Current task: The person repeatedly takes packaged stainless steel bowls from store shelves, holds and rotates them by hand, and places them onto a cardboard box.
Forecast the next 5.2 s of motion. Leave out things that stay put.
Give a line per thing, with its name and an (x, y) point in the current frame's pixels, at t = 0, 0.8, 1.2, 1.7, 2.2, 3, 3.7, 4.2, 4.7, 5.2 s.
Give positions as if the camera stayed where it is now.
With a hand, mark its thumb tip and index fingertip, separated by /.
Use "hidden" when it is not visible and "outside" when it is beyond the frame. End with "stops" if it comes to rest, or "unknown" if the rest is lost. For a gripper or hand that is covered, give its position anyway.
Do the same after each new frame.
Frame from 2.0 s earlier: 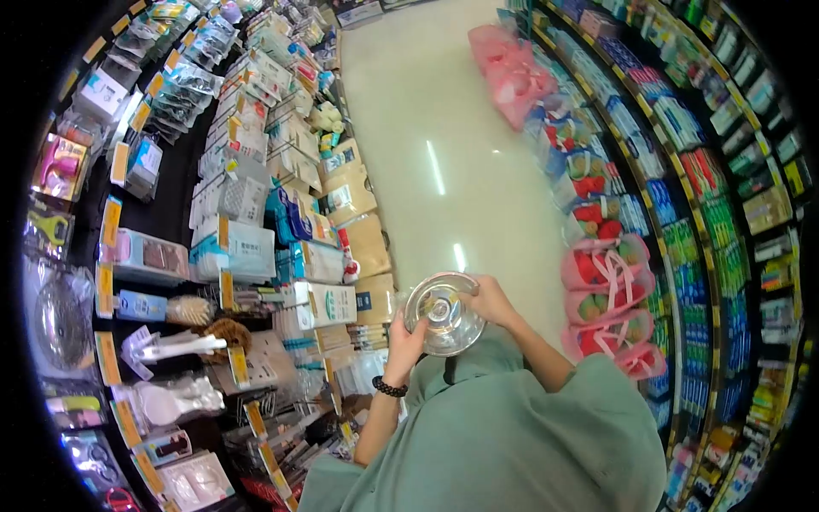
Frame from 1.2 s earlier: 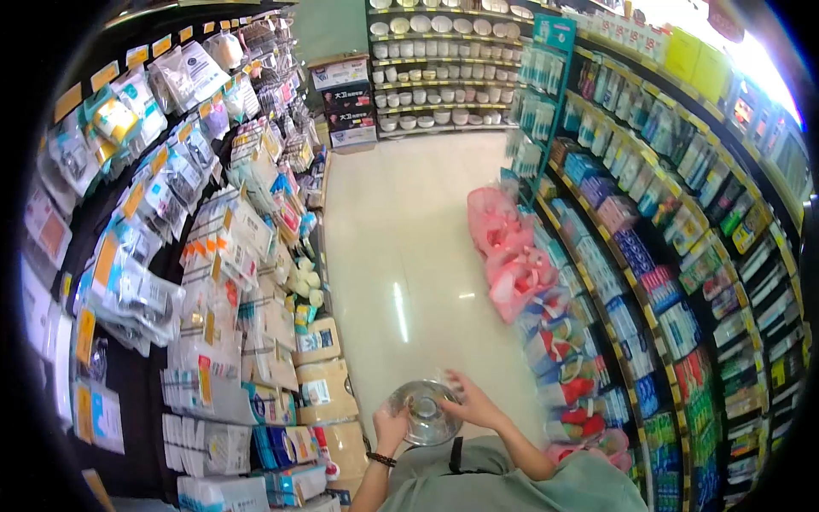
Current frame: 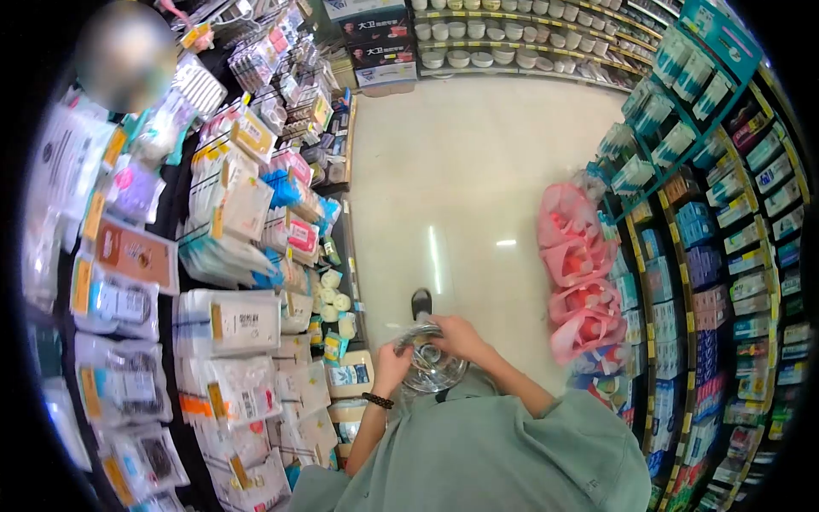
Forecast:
plastic-wrapped stainless steel bowl: (430, 358) (408, 154) (397, 91) (402, 57) (398, 25) outside outside outside stops
left hand: (412, 347)/(408, 341) (397, 140)/(392, 143) (390, 77)/(386, 80) (394, 49)/(389, 52) (390, 23)/(389, 25) outside outside outside outside outside
right hand: (431, 339)/(427, 322) (407, 133)/(408, 129) (399, 79)/(398, 77) (402, 47)/(401, 48) (397, 15)/(397, 14) outside outside outside outside outside

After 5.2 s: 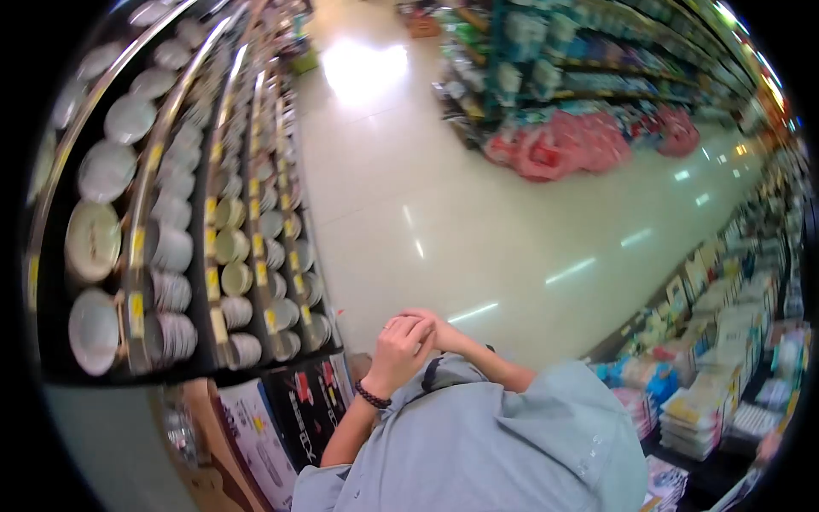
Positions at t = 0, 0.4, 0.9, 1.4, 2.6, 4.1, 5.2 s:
left hand: (432, 335)/(429, 324) (544, 284)/(554, 273) (611, 170)/(618, 166) (660, 168)/(667, 171) (722, 143)/(725, 145) (764, 133)/(766, 134) (781, 135)/(783, 139)
right hand: (405, 333)/(396, 324) (555, 264)/(544, 266) (607, 197)/(604, 197) (662, 179)/(659, 179) (720, 156)/(719, 158) (752, 144)/(751, 144) (766, 152)/(765, 152)

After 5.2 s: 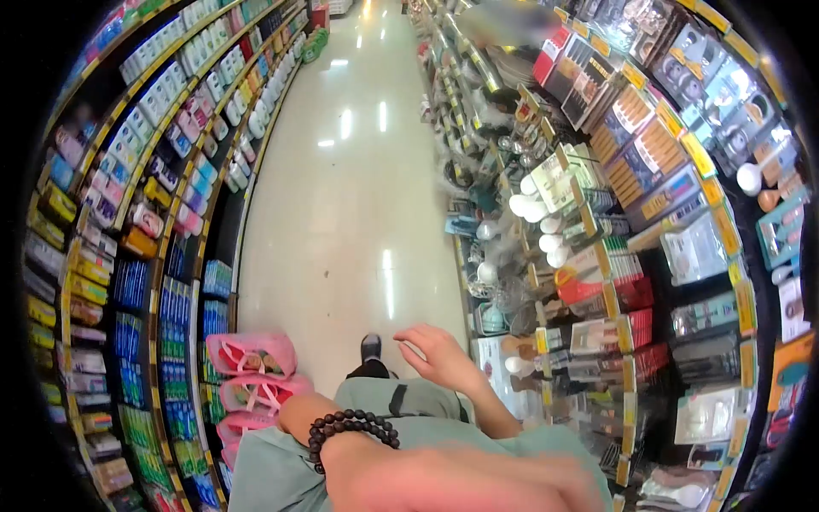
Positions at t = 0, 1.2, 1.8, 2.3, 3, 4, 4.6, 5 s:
plastic-wrapped stainless steel bowl: hidden (537, 28) (537, 28) (531, 22) (523, 13) (431, 108) (400, 175) (401, 272)
left hand: outside (477, 43)/(482, 39) (523, 29)/(525, 27) (522, 26)/(527, 24) (509, 14)/(512, 11) (447, 92)/(464, 109) (417, 180)/(420, 199) (415, 276)/(420, 298)
right hand: (404, 348)/(400, 340) (486, 62)/(485, 58) (515, 34)/(527, 35) (513, 29)/(528, 32) (507, 28)/(519, 34) (420, 135)/(432, 139) (368, 184)/(374, 199) (378, 278)/(381, 295)

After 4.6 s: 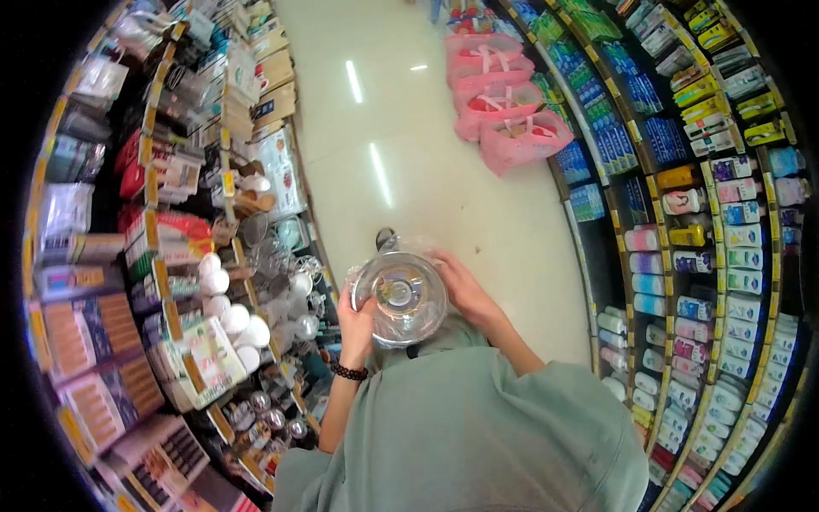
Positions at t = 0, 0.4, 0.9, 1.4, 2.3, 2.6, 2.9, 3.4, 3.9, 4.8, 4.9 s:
plastic-wrapped stainless steel bowl: (399, 298) (360, 152) (312, 61) outside outside outside outside outside outside outside outside
left hand: (375, 301)/(365, 276) (344, 152)/(337, 136) (302, 59)/(295, 59) (283, 3)/(279, 4) outside outside outside outside outside outside outside
right hand: (438, 265)/(426, 256) (389, 150)/(383, 140) (333, 58)/(327, 54) outside outside outside outside outside outside outside outside

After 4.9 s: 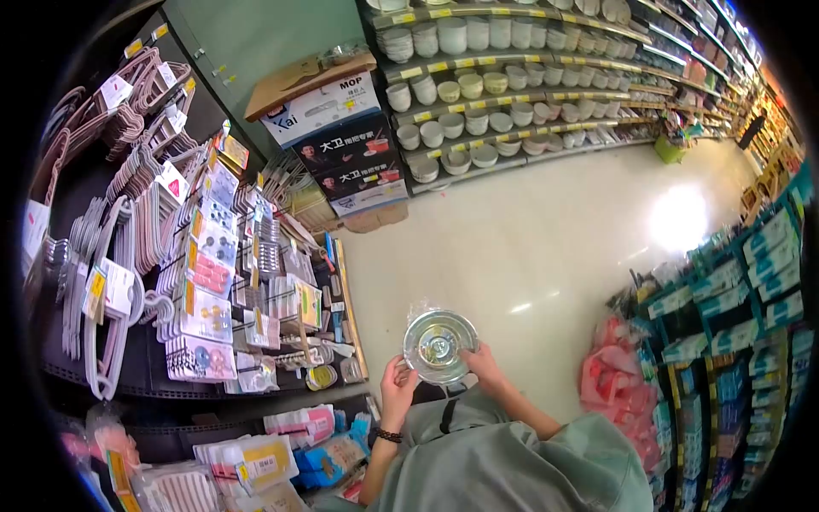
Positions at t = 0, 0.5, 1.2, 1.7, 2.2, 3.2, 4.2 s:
plastic-wrapped stainless steel bowl: (440, 346) (398, 226) (338, 84) (337, 30) (339, 40) (345, 32) hidden
left hand: (416, 372)/(405, 356) (386, 255)/(388, 228) (328, 116)/(330, 111) (328, 49)/(328, 46) (339, 44)/(339, 34) (339, 33)/(344, 29) (479, 251)/(478, 262)
right hand: (459, 353)/(456, 346) (422, 238)/(419, 237) (355, 92)/(364, 82) (344, 36)/(352, 28) (347, 36)/(355, 31) (373, 84)/(382, 79) (447, 272)/(455, 279)

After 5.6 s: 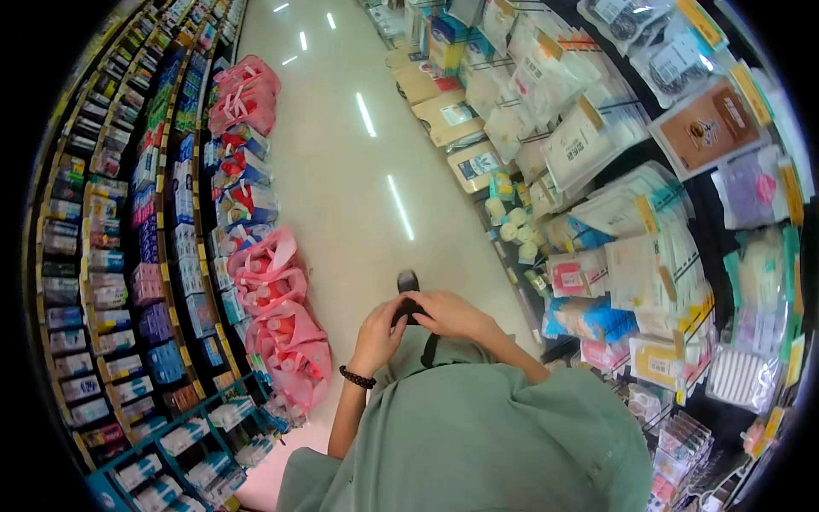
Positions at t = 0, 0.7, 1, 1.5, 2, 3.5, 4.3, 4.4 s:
left hand: (405, 319)/(402, 299) (342, 82)/(343, 78) (339, 53)/(342, 52) outside outside outside outside outside
right hand: (416, 317)/(411, 299) (373, 98)/(373, 93) (351, 71)/(351, 69) (335, 23)/(340, 27) (329, 2)/(332, 6) outside outside outside

